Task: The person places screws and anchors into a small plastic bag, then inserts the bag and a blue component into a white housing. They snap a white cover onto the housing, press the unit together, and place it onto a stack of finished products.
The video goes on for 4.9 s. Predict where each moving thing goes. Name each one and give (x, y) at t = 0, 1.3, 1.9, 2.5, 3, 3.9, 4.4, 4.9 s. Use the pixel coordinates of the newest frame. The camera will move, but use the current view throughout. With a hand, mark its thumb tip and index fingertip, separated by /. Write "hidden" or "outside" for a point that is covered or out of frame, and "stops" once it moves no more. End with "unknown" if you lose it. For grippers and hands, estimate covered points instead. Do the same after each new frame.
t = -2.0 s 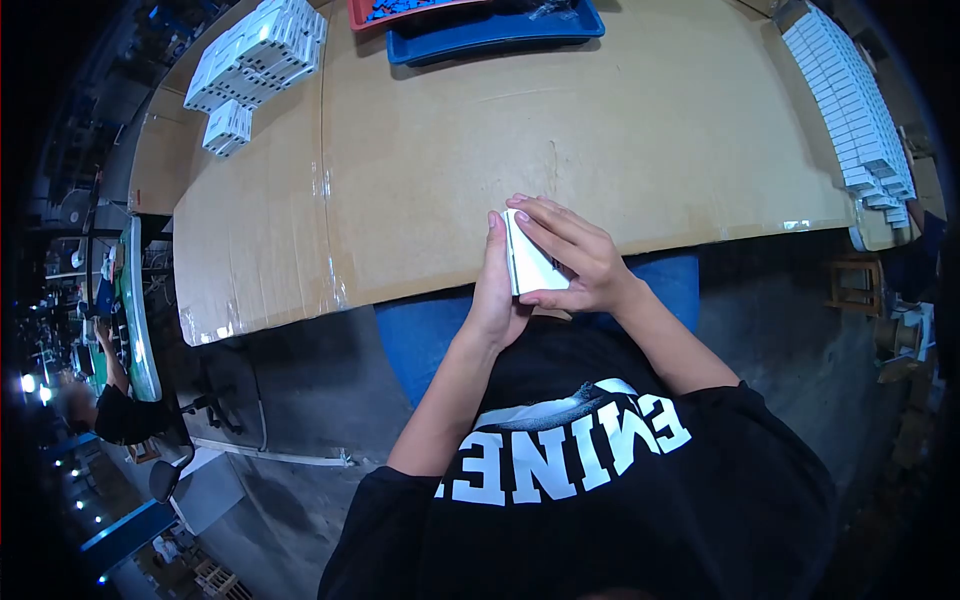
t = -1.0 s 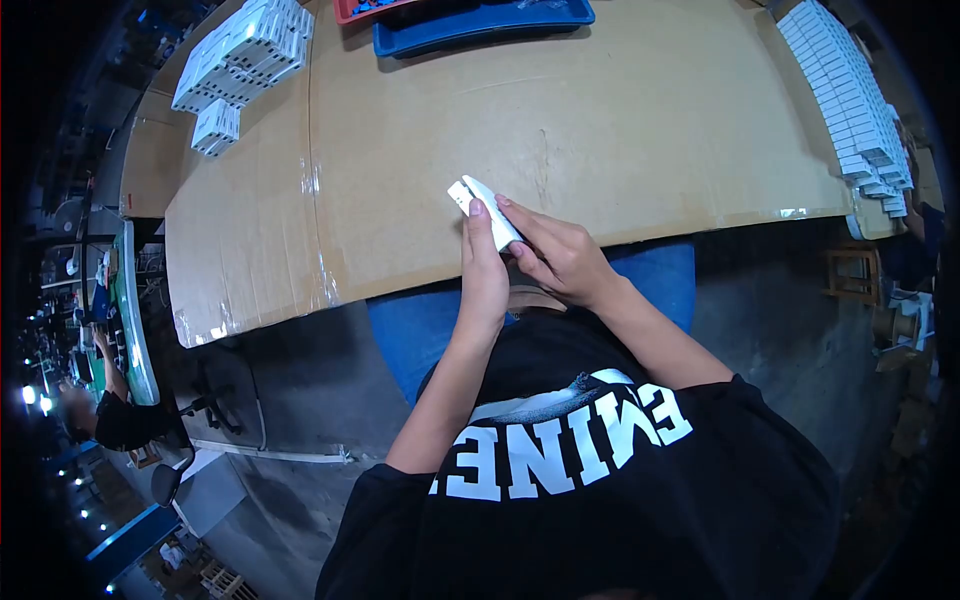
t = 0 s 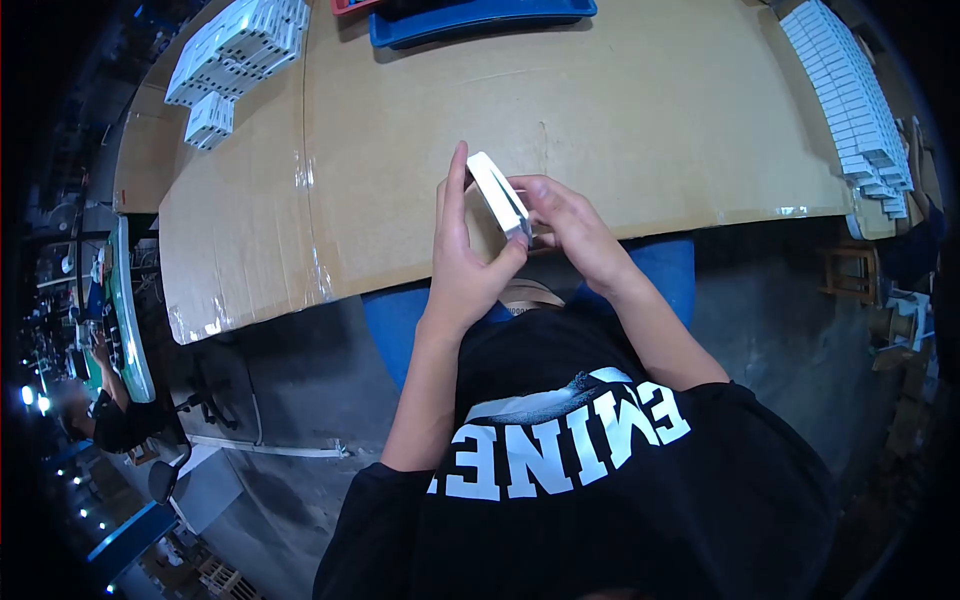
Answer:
white square housing: (494, 198) (468, 211) (473, 210) (467, 245) (464, 219) (517, 208) (459, 205) (476, 209)
white square cover: (507, 192) (485, 216) (483, 223) (481, 230) (483, 214) (532, 202) (482, 208) (489, 201)
left hand: (518, 234)/(460, 146) (439, 228)/(456, 161) (491, 239)/(441, 161) (462, 273)/(456, 196) (473, 255)/(438, 177) (476, 204)/(535, 192) (451, 198)/(482, 182) (466, 193)/(492, 189)
right hand: (523, 192)/(504, 189) (492, 254)/(492, 205) (486, 218)/(479, 198) (481, 252)/(479, 202) (502, 228)/(487, 189) (545, 229)/(526, 170) (511, 248)/(498, 189) (509, 241)/(500, 201)

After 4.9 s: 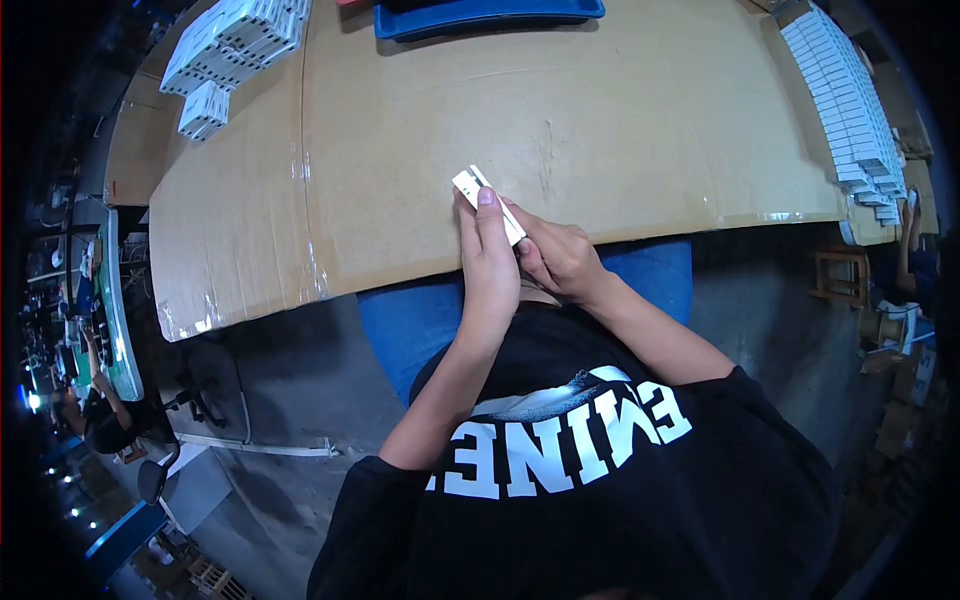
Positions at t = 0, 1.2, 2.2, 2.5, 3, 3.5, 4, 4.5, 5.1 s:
white square housing: (483, 207) (483, 206) (463, 219) (463, 211) (476, 216) (465, 239) (501, 265) (503, 317) (455, 188)
white square cover: (497, 199) (500, 200) (481, 208) (480, 207) (483, 216) (486, 225) (521, 261) (525, 313) (541, 161)
left hand: (475, 190)/(498, 187) (462, 183)/(466, 161) (444, 231)/(451, 166) (446, 228)/(434, 161) (499, 249)/(446, 167) (463, 263)/(450, 184) (461, 217)/(528, 208) (476, 266)/(535, 263) (406, 185)/(431, 151)
right hand: (516, 240)/(508, 199) (499, 236)/(500, 180) (498, 251)/(490, 200) (502, 233)/(486, 189) (486, 232)/(480, 188) (489, 247)/(477, 198) (513, 314)/(492, 221) (512, 352)/(491, 270) (541, 181)/(555, 157)

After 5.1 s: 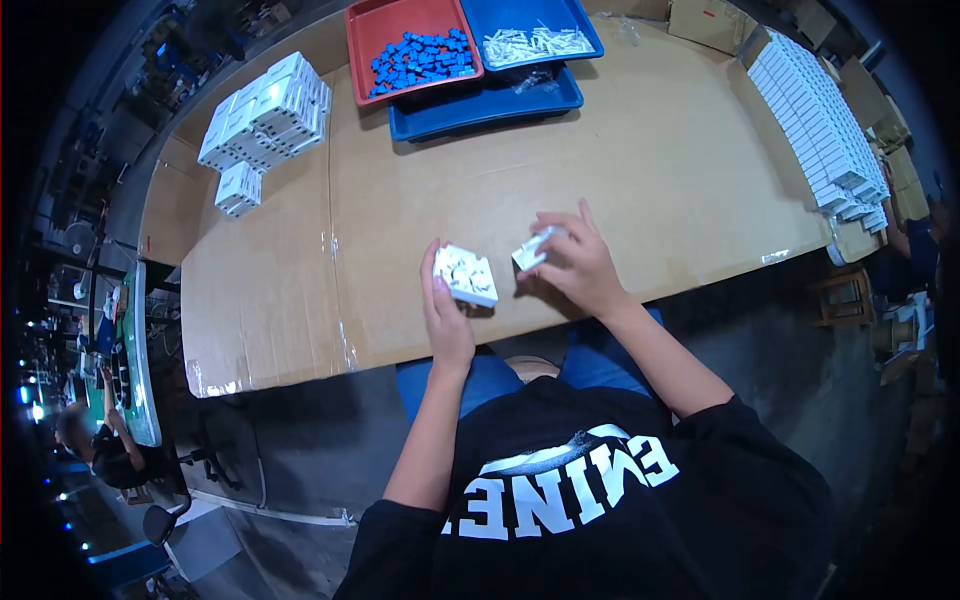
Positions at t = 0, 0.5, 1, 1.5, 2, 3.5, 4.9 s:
white square housing: (465, 276) (464, 241) stops
white square cover: (534, 249) (530, 221) stops
small clear plastic bag: hidden hidden hidden (509, 93) (520, 257) (503, 265) (520, 301)
left hand: (425, 275)/(444, 245) (484, 293)/(477, 254) (484, 285)/(455, 242) (480, 284)/(455, 246) (507, 245)/(490, 225) (506, 272)/(481, 250) (513, 279)/(536, 291)
right hand: (534, 267)/(544, 245) (528, 260)/(532, 236) (533, 89)/(527, 81) (524, 87)/(523, 86) (542, 253)/(537, 251) (529, 272)/(532, 270) (532, 274)/(521, 273)

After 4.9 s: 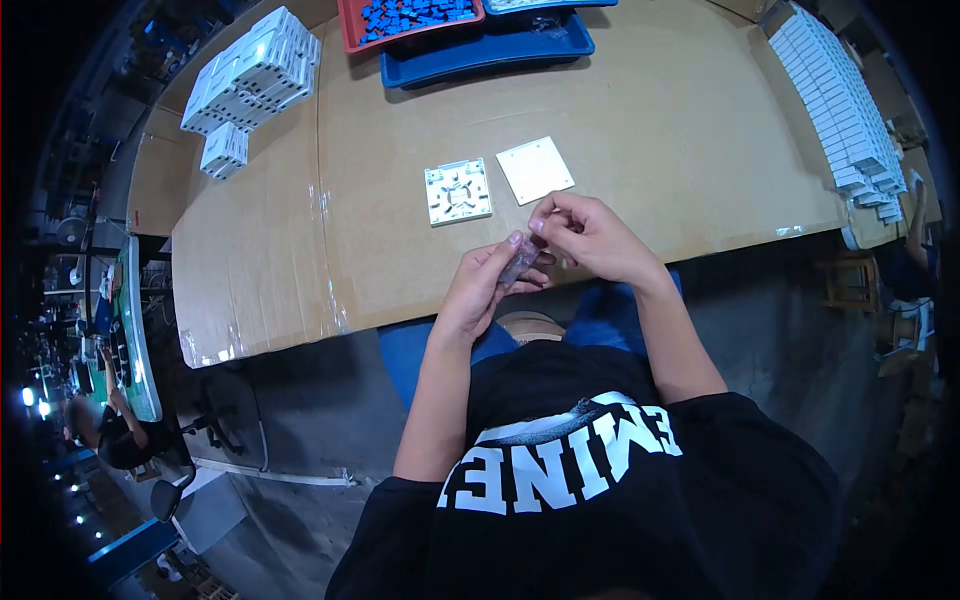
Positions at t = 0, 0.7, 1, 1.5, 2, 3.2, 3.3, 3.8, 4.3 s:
small metal screw: hidden hidden hidden hidden hidden hidden hidden outside (543, 211)
left hand: (514, 235)/(539, 248) (518, 239)/(549, 253) (511, 236)/(544, 251) (506, 233)/(539, 247) (487, 234)/(532, 239) (498, 239)/(542, 243) (500, 237)/(542, 241) (488, 222)/(536, 239) (484, 223)/(532, 230)
right hand: (535, 230)/(523, 228) (531, 222)/(506, 219) (531, 213)/(509, 208) (516, 217)/(482, 213) (541, 107)/(521, 108) outside outside outside (552, 205)/(546, 197)

